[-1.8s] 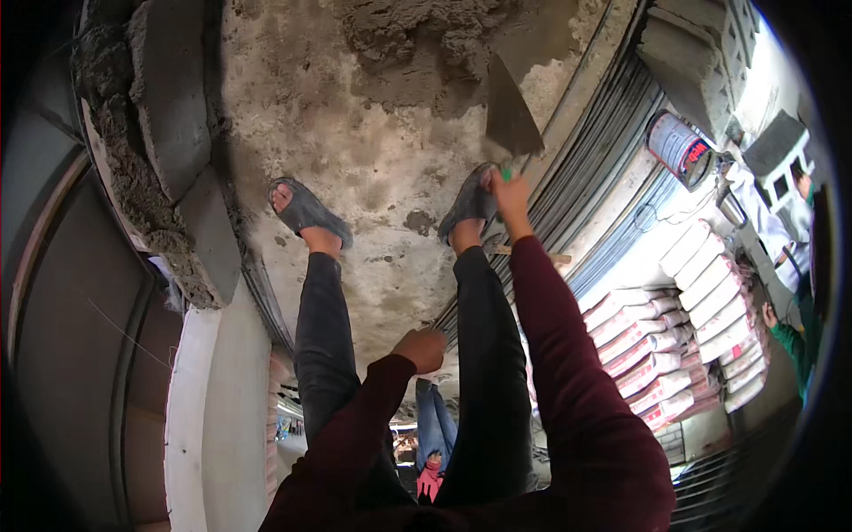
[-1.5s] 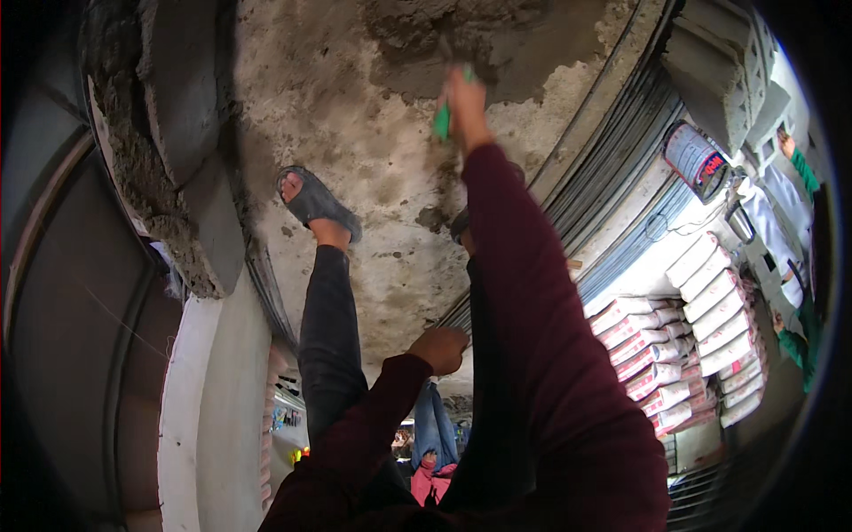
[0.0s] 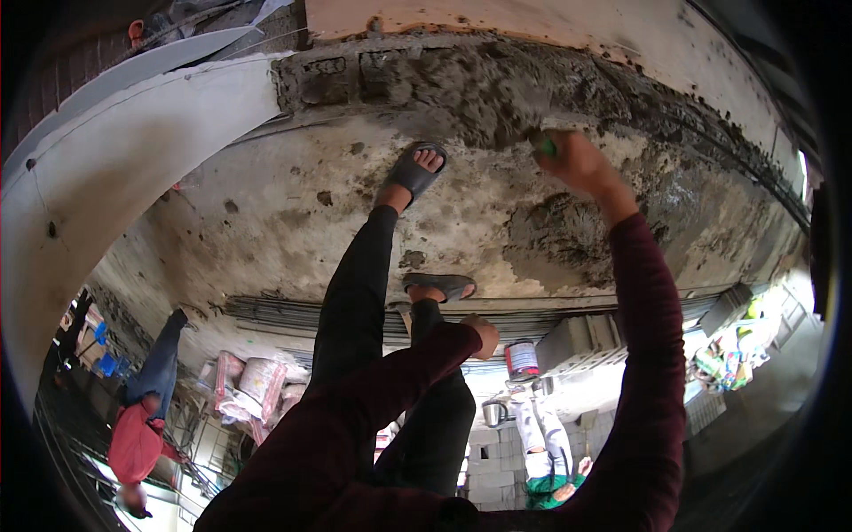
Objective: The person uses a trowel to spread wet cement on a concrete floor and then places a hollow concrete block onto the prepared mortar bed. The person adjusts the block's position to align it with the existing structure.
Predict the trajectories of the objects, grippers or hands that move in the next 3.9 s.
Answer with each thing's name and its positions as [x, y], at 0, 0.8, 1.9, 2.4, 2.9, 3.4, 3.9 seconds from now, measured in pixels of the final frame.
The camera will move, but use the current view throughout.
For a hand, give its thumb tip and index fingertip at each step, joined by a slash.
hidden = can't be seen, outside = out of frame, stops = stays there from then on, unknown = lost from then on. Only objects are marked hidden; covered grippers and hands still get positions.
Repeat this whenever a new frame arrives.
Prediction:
steel trowel with green handle: [516, 130] [482, 90] [521, 146] [460, 118] [453, 169] [562, 273] [560, 264]
left hand: [483, 348]/[483, 343] [492, 342]/[492, 337] [491, 347]/[490, 345] [492, 344]/[491, 342] [467, 341]/[467, 339] [430, 349]/[427, 347] [421, 346]/[422, 344]
right hand: [542, 154]/[549, 149] [528, 128]/[527, 106] [578, 182]/[565, 166] [534, 153]/[513, 130] [466, 230]/[474, 210] [544, 295]/[541, 303] [540, 279]/[541, 279]

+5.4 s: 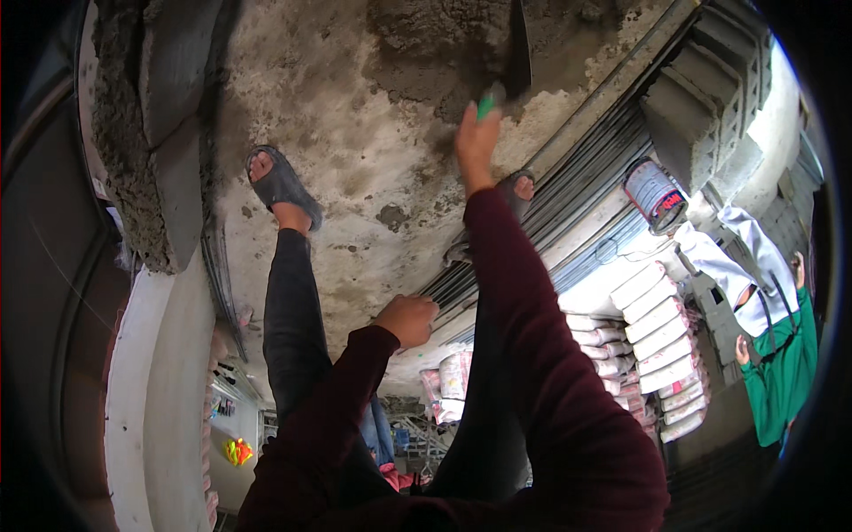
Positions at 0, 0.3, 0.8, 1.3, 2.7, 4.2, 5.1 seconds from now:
steel trowel with green handle: [514, 69] [491, 138] [497, 56] [529, 97] [134, 237] [136, 262] [113, 201]
left hand: [426, 324]/[424, 321] [430, 323]/[430, 321] [435, 322]/[437, 318] [443, 298]/[445, 289] [400, 362]/[417, 351] [377, 349]/[378, 347] [368, 356]/[361, 348]
right hand: [470, 105]/[483, 106] [473, 170]/[478, 175] [491, 65]/[492, 78] [535, 143]/[555, 144] [141, 237]/[127, 227] [160, 266]/[144, 252] [127, 205]/[109, 190]

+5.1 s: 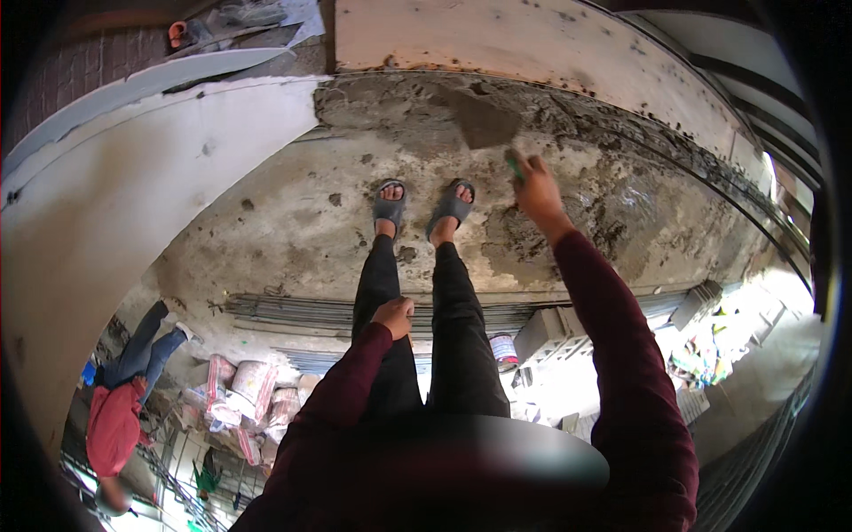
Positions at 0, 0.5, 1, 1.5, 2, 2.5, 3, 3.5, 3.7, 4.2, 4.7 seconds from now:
steel trowel with green handle: [487, 126] [393, 163] [495, 152] [579, 162] [608, 165] [577, 129] [530, 128] [578, 126] [610, 141] [633, 173] [609, 200]
left hand: [406, 317]/[408, 310] [396, 328]/[396, 316] [388, 330]/[391, 318] [390, 324]/[395, 312] [398, 321]/[402, 310] [399, 319]/[400, 306] [391, 305]/[395, 297] [387, 286]/[390, 280] [391, 288]/[396, 280] [386, 277]/[392, 270] [406, 278]/[412, 270]
right hand: [519, 181]/[517, 152] [411, 194]/[416, 181] [494, 184]/[501, 181] [577, 191]/[587, 185] [593, 198]/[602, 191] [560, 159]/[565, 155] [490, 168]/[500, 146] [547, 153]/[547, 133] [596, 179]/[599, 158] [594, 197]/[607, 186] [516, 190]/[517, 199]

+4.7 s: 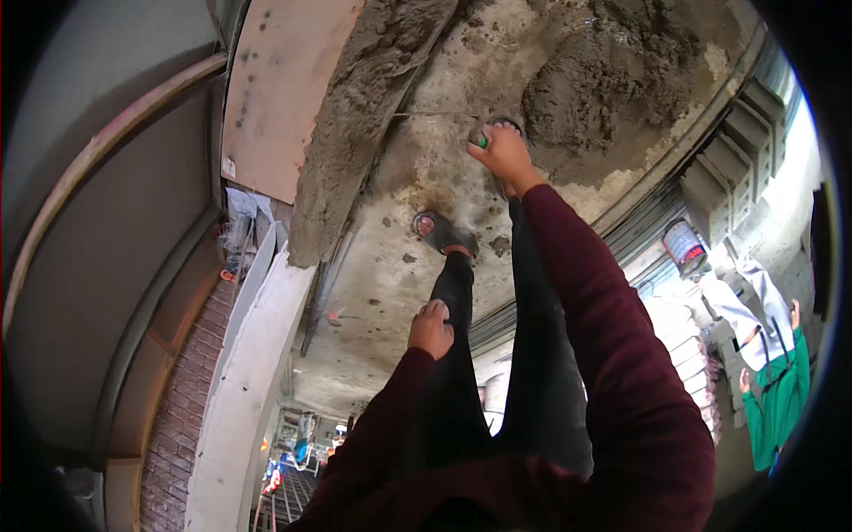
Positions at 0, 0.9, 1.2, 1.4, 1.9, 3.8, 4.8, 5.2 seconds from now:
steel trowel with green handle: [450, 118] outside outside [609, 145] [639, 149] [641, 133] stops
left hand: [444, 326]/[444, 315] [469, 335]/[469, 331] [475, 335]/[474, 329] [478, 338]/[477, 327] [436, 332]/[433, 321] [432, 336]/[424, 310] [488, 256]/[478, 232] [506, 251]/[498, 226]
right hand: [470, 145]/[490, 143] outside [634, 31]/[640, 39] [605, 174]/[606, 186] [633, 176]/[626, 182] [585, 423]/[578, 420] [567, 428]/[558, 422] [591, 429]/[580, 427]

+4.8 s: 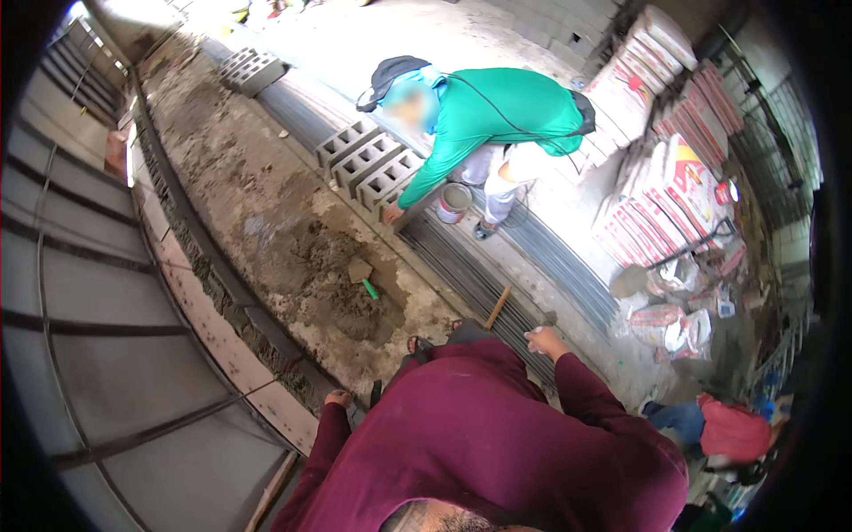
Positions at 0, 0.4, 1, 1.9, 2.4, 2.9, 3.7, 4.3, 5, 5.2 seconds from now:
gray hollow concrete block: [405, 194] [405, 194] [405, 194] [457, 168] [413, 155] [396, 263] [385, 339] [375, 353] [371, 360] [370, 359]
left hand: [348, 392]/[347, 392] [359, 383]/[357, 382] [363, 329]/[358, 331] [423, 262]/[439, 232] [408, 308]/[420, 277] [386, 430]/[391, 410] [393, 465]/[393, 451] [369, 448]/[376, 453] stops
right hand: [526, 334]/[528, 339] [525, 311]/[530, 319] [498, 260]/[506, 265] [415, 153]/[394, 145] [381, 177]/[373, 177] [356, 333]/[354, 328] [329, 431]/[327, 423] [327, 425]/[325, 417] stops

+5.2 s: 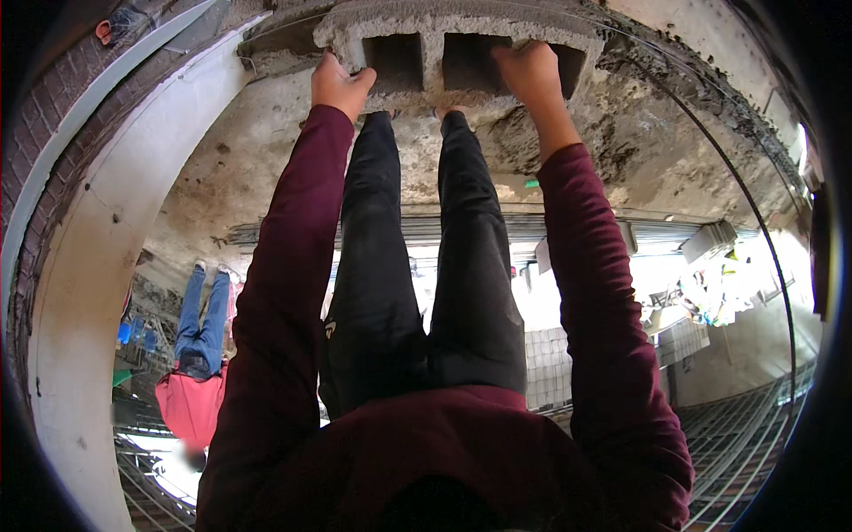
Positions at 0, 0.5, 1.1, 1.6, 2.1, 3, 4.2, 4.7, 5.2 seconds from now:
left hand: [369, 70]/[345, 72] [369, 66]/[341, 69] [369, 66]/[343, 64] [368, 62]/[343, 60] [369, 69]/[345, 70] [374, 67]/[350, 63] [355, 66]/[343, 53] [354, 58]/[339, 54] [357, 58]/[339, 53]
right hand: [493, 49]/[514, 61] [491, 45]/[512, 58] [492, 45]/[513, 55] [495, 43]/[513, 50] [498, 49]/[518, 63] [501, 46]/[523, 64] [487, 45]/[506, 56] [487, 35]/[500, 40] [490, 36]/[505, 41]

